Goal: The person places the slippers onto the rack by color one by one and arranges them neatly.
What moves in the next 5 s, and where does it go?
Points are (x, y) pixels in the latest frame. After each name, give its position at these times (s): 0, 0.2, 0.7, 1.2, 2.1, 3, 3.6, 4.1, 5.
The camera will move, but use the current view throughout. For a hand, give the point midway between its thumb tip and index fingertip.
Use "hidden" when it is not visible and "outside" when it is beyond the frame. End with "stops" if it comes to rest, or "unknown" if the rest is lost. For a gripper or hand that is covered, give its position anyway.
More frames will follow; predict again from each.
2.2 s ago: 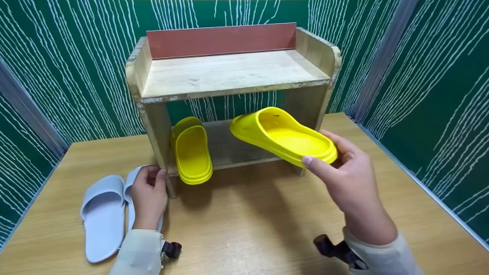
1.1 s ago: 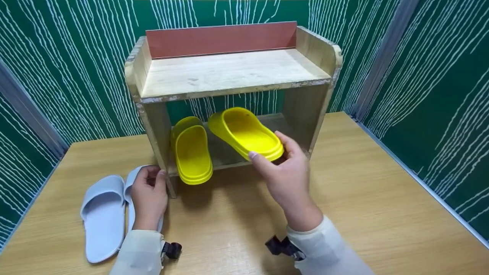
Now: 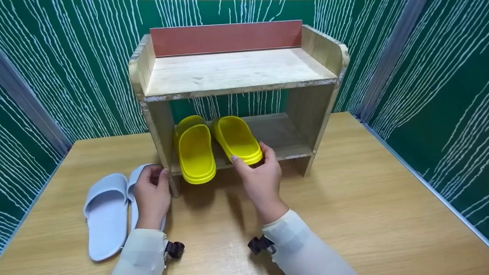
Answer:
left hand: (175, 167) (175, 167) (175, 168) (175, 167) (175, 167) (175, 168) (175, 168) (175, 167) (165, 164)
right hand: (256, 149) (252, 149) (245, 152) (244, 155) (257, 143) (303, 123) (343, 118) (335, 137) (325, 146)

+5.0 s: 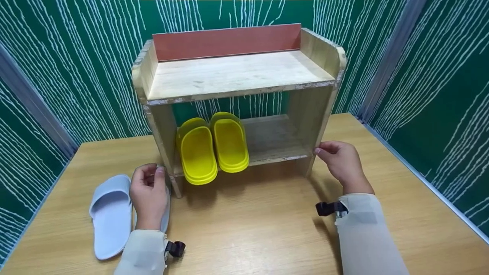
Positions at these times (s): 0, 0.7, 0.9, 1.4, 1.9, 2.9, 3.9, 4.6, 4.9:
white slide slipper: (112, 216) (112, 216) (112, 216) (112, 216) (112, 216) (112, 216) (113, 212) (107, 210) (105, 207)
left hand: (168, 165) (151, 170) (145, 177) (123, 196) (117, 220) (122, 242) (116, 243) (105, 230) (99, 226)

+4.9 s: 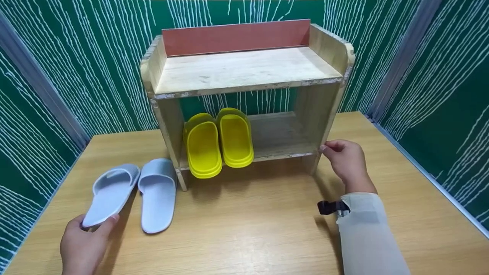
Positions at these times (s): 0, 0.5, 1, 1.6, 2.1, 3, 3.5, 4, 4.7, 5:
white slide slipper: (112, 196) (103, 192) (82, 177) (67, 147) (63, 121) (90, 66) (148, 65) (182, 76) stops
left hand: (107, 215) (97, 208) (70, 197) (59, 170) (46, 145) (77, 92) (139, 88) (178, 97) (184, 98) (185, 97)

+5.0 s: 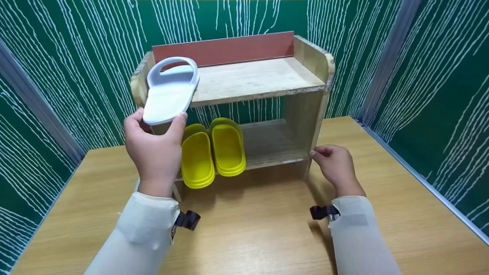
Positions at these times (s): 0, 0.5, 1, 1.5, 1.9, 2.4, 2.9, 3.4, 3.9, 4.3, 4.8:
left hand: (174, 111) (173, 110) (168, 114) (152, 146) (147, 175) (148, 202) (152, 213) (155, 221) (164, 226) (163, 230) (163, 234)

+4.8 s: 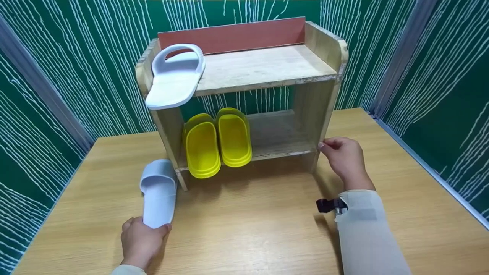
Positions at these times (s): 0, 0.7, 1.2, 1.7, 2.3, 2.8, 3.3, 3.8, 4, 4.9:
white slide slipper: (159, 194) (157, 192) (156, 186) (154, 184) (151, 185) (154, 184) (153, 184) (152, 183) (151, 184) (118, 167)
left hand: (169, 222) (163, 212) (160, 202) (159, 197) (155, 197) (158, 197) (154, 196) (155, 195) (155, 195) (124, 183)

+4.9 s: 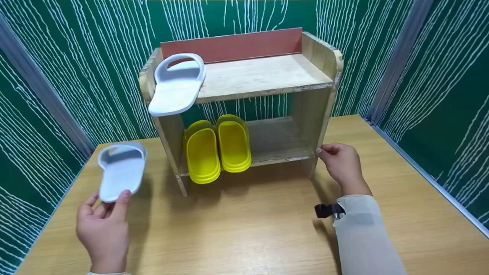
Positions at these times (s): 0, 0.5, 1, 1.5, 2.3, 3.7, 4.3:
white slide slipper: (122, 172) (89, 146) (62, 102) (87, 81) (175, 64) (229, 83) (229, 82)
left hand: (125, 189) (86, 165) (51, 132) (73, 110) (166, 91) (231, 100) (233, 98)

